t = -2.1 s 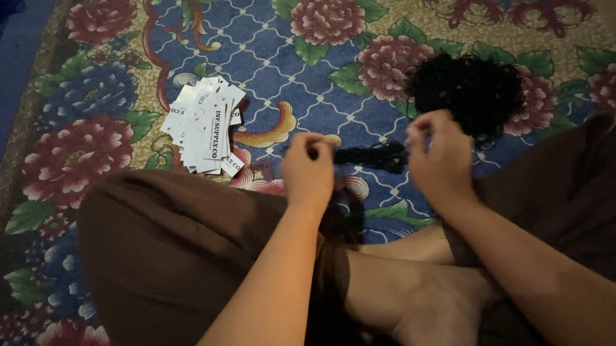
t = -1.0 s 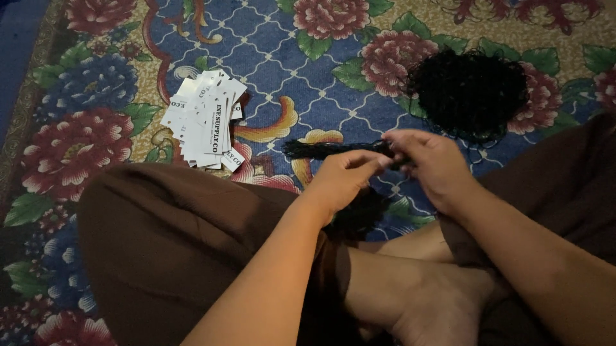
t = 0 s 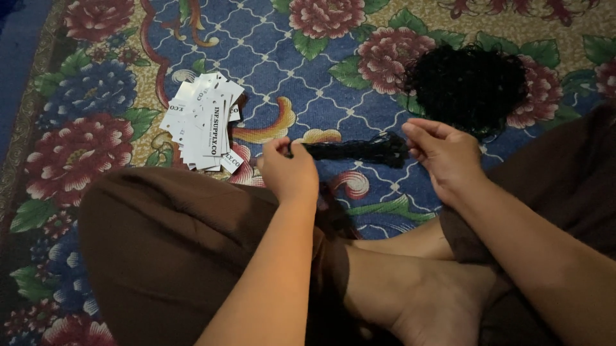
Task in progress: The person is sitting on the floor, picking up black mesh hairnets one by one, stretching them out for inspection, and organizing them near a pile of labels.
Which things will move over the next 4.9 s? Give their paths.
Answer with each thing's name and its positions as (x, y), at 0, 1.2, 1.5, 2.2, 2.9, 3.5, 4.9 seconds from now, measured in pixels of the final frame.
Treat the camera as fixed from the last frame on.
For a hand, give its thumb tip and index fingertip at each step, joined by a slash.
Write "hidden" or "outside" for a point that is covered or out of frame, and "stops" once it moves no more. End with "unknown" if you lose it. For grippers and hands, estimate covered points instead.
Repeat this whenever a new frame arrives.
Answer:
thin black string: (348, 136) (370, 158) (377, 144) (356, 134) hidden hidden hidden
left hand: (298, 146)/(289, 143) (357, 161)/(364, 165) (354, 157)/(354, 163) (289, 143)/(288, 149) (331, 135)/(321, 120) (356, 162)/(353, 132) (309, 148)/(291, 137)
right hand: (405, 127)/(411, 122) (377, 158)/(384, 146) (395, 135)/(411, 130) (412, 129)/(416, 119) (403, 138)/(400, 119) (398, 139)/(387, 134) (426, 108)/(439, 104)

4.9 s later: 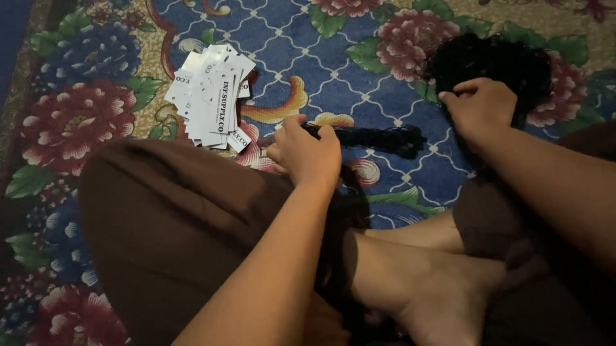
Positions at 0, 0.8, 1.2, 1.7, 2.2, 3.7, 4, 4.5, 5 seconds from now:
thin black string: hidden (433, 112) (397, 151) (402, 131) (381, 111) (348, 133) (346, 129) hidden hidden
left hand: (324, 131)/(305, 119) (360, 135)/(354, 125) (404, 158)/(398, 145) (388, 134)/(387, 131) (309, 122)/(313, 125) (288, 133)/(278, 131) (288, 127)/(278, 124) (306, 114)/(299, 113) (322, 113)/(319, 111)
right hand: (445, 98)/(458, 96) (435, 118)/(440, 111) (403, 155)/(403, 143) (418, 134)/(419, 127) (455, 102)/(450, 104) (417, 138)/(416, 140) (415, 132)/(419, 133) (424, 94)/(425, 89) (432, 87)/(434, 80)

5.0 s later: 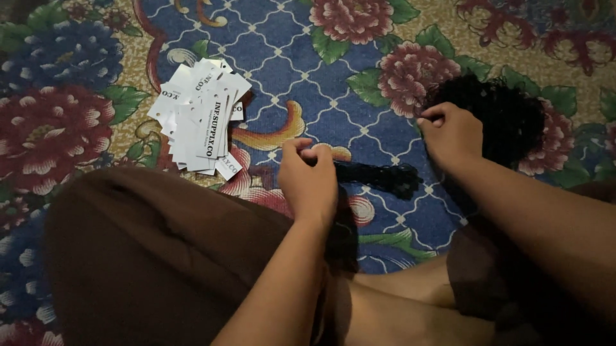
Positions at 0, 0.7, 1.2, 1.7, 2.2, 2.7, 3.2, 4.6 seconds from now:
thin black string: (420, 119) (423, 171) (398, 191) (400, 188) (396, 185) (396, 180) (394, 155) (352, 173)
left hand: (318, 151)/(314, 147) (355, 172)/(356, 172) (385, 203)/(397, 180) (398, 196)/(396, 196) (399, 185)/(397, 187) (391, 185)/(389, 193) (334, 160)/(340, 165) (296, 164)/(290, 167)
right hand: (424, 127)/(426, 120) (428, 173)/(434, 172) (402, 199)/(406, 189) (408, 194)/(406, 186) (399, 193)/(395, 179) (406, 181)/(404, 172) (457, 154)/(451, 150) (416, 187)/(412, 184)

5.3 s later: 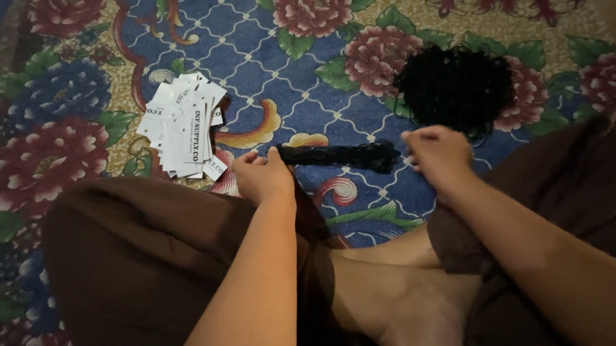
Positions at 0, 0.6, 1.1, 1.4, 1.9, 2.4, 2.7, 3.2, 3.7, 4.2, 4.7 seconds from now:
thin black string: hidden hidden hidden hidden (439, 116) (437, 120) (434, 124) (436, 127) (385, 142) (362, 175) (355, 148)
left hand: (276, 151)/(259, 156) (270, 151)/(254, 156) (271, 152)/(256, 156) (270, 152)/(255, 157) (267, 154)/(256, 155) (274, 155)/(261, 157) (279, 152)/(265, 151) (279, 154)/(265, 150) (310, 149)/(308, 145) (357, 180)/(362, 173) (317, 153)/(322, 154)
right hand: (408, 139)/(410, 140) (427, 113)/(434, 103) (428, 117)/(431, 109) (434, 115)/(438, 105) (462, 111)/(456, 106) (449, 122)/(450, 115) (451, 127)/(466, 111) (449, 130)/(451, 115) (389, 143)/(384, 136) (370, 175)/(366, 167) (394, 151)/(395, 147)

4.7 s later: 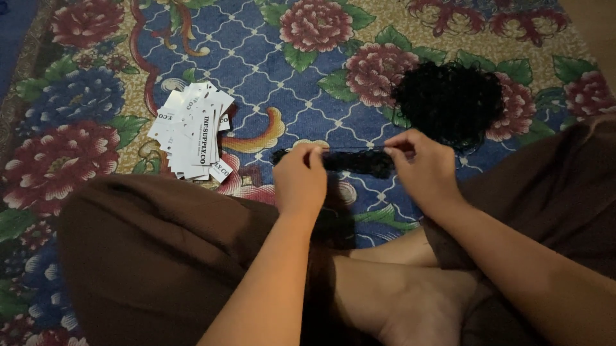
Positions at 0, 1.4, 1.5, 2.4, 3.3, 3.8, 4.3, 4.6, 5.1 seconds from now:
thin black string: (352, 149) (332, 156) (333, 157) hidden hidden hidden hidden hidden hidden
thin black string: hidden hidden hidden hidden (441, 114) (429, 117) (427, 122) (425, 128) (418, 128)
left hand: (317, 151)/(321, 154) (282, 158)/(274, 155) (282, 157)/(268, 155) (272, 156)/(262, 154) (275, 155)/(264, 152) (300, 148)/(284, 141) (323, 150)/(308, 139) (324, 151)/(309, 140) (328, 151)/(312, 140)
right hand: (388, 153)/(389, 149) (387, 162)/(389, 157) (389, 161)/(390, 156) (430, 94)/(437, 83) (450, 114)/(456, 107) (434, 117)/(440, 116) (430, 126)/(424, 119) (431, 133)/(429, 123) (420, 128)/(426, 122)

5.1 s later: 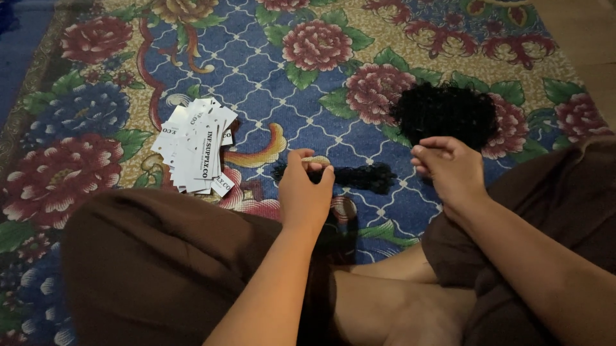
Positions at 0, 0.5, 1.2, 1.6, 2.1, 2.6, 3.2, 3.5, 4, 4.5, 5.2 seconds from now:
thin black string: (415, 149) (416, 148) (421, 150) (416, 148) (432, 138) (370, 169) (369, 177) (368, 171) (359, 160) (334, 163) (328, 170)
left hand: (329, 170)/(313, 159) (330, 170)/(314, 158) (330, 171)/(315, 159) (331, 172)/(316, 161) (328, 174)/(314, 158) (349, 178)/(340, 156) (365, 187)/(369, 184) (355, 179)/(359, 185) (316, 165)/(316, 173) (277, 170)/(280, 174) (273, 172)/(270, 175)
right hand: (417, 149)/(422, 143) (423, 149)/(420, 142) (434, 147)/(433, 138) (421, 153)/(422, 139) (438, 142)/(433, 134) (367, 172)/(372, 161) (372, 177)/(372, 171) (381, 169)/(380, 164) (399, 159)/(401, 151) (394, 161)/(394, 154) (383, 170)/(387, 164)

